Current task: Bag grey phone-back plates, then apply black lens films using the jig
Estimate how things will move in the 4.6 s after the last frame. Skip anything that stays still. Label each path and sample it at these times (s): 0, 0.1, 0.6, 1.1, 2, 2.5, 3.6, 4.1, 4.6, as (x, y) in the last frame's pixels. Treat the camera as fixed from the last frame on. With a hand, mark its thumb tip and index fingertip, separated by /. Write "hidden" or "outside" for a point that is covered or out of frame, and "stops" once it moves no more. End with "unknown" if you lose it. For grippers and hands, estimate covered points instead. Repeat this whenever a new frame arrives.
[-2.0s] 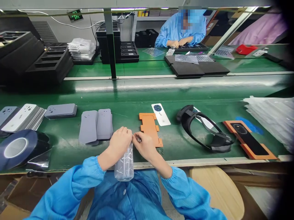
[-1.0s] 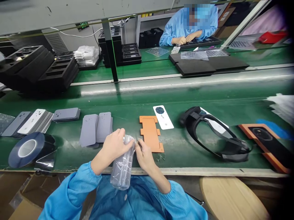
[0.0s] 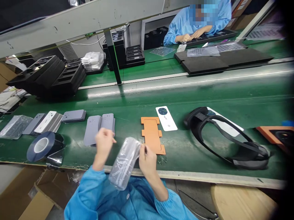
small black tweezers: (146, 150) (150, 154) (149, 154) (139, 164) (138, 171) (137, 174) (138, 183) (131, 194) (142, 186)
left hand: (109, 131)/(112, 137) (103, 129)/(107, 136) (131, 152)/(126, 159) (126, 150)/(123, 159) (124, 166)/(130, 165) (117, 158)/(119, 165) (117, 168)/(116, 171) (117, 175)/(114, 186) (114, 166)/(115, 180)
right hand: (142, 145)/(142, 155) (145, 146)/(145, 156) (140, 150)/(142, 153) (130, 162)/(132, 165) (128, 168)/(129, 168) (134, 165)/(136, 174) (126, 182)/(132, 183) (128, 192)/(126, 194) (133, 182)/(140, 188)

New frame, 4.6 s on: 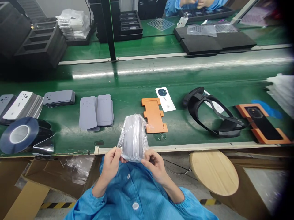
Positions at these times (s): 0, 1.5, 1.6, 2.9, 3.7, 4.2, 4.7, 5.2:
plastic-wrapped stack of grey phone-back plates: (134, 139) (135, 139) (135, 139) (135, 139) (135, 142) (139, 150) (136, 144) (145, 141)
small black tweezers: (151, 161) (151, 159) (152, 158) (142, 120) (150, 124) (154, 143) (148, 131) (164, 146)
left hand: (120, 147)/(122, 160) (123, 145)/(120, 145) (123, 140)/(122, 137) (127, 111)/(129, 117) (133, 113)/(133, 119) (136, 119)/(133, 127) (122, 119)/(122, 127) (144, 153)/(136, 136)
right hand: (142, 159)/(148, 163) (140, 152)/(148, 161) (140, 152)/(146, 159) (139, 117)/(135, 118) (147, 120)/(141, 119) (147, 137)/(148, 128) (141, 128)/(136, 130) (155, 141)/(149, 137)

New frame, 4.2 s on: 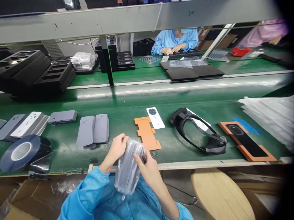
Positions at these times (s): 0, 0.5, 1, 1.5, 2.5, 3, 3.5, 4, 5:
plastic-wrapped stack of grey phone-back plates: (130, 166) (127, 160) (135, 157) (134, 156) (129, 157) stops
small black tweezers: (143, 159) (138, 148) (152, 162) (158, 173) (150, 167) (158, 171) (159, 163) (157, 167) (153, 176)
left hand: (127, 136)/(125, 143) (115, 136)/(115, 143) (134, 170)/(127, 152) (136, 185)/(151, 159) (144, 189)/(140, 154) (144, 190)/(144, 154) (145, 182)/(147, 160) (146, 173)/(147, 162) (147, 174)/(148, 162)
right hand: (136, 153)/(138, 145) (131, 144)/(128, 147) (143, 157)/(140, 154) (146, 173)/(149, 175) (146, 165)/(145, 168) (149, 167)/(145, 159) (147, 165)/(146, 163) (149, 165)/(151, 170) (151, 169)/(151, 172)

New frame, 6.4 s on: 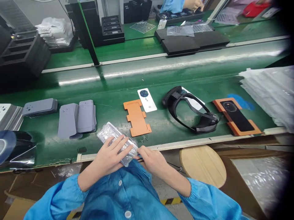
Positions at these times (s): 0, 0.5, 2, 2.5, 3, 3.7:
plastic-wrapped stack of grey phone-back plates: (117, 144) (115, 142) hidden hidden (113, 139) (112, 141)
small black tweezers: (139, 159) (137, 148) hidden hidden (101, 148) (101, 154)
left hand: (126, 161)/(132, 147) (128, 150)/(131, 137) unknown
right hand: (135, 156)/(139, 155) (137, 143)/(138, 145) unknown

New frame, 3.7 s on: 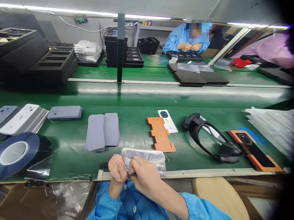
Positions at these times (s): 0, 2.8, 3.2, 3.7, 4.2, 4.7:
plastic-wrapped stack of grey phone-back plates: (143, 162) (135, 172) (137, 163) (141, 168) (141, 160) (143, 161)
small black tweezers: (129, 176) (153, 180) hidden hidden hidden (157, 176)
right hand: (136, 174)/(133, 171) (141, 176)/(136, 167) (128, 182)/(123, 164) (137, 182)/(136, 184) (139, 181)/(139, 182) (143, 172)/(152, 180)

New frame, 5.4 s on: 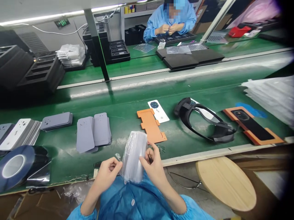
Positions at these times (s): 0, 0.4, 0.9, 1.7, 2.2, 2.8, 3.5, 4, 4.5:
plastic-wrapped stack of grey phone-back plates: (135, 156) (135, 157) (136, 156) (136, 156) (140, 159) (138, 162) (133, 147) (131, 147) (125, 156)
small black tweezers: (150, 159) (148, 156) (148, 156) (148, 157) (152, 156) (145, 155) (144, 155) (137, 155) (128, 158)
left hand: (121, 161)/(117, 169) (131, 137)/(129, 140) (126, 132)/(127, 136) (128, 131)/(130, 134) (129, 135)/(129, 140) (121, 144)/(120, 147) unknown
right hand: (141, 156)/(145, 144) (142, 156)/(144, 137) (143, 157)/(143, 137) (143, 158)/(144, 137) (147, 158)/(144, 138) (144, 158)/(137, 139) (141, 162)/(138, 140) (134, 155)/(138, 141) (120, 167)/(130, 149)

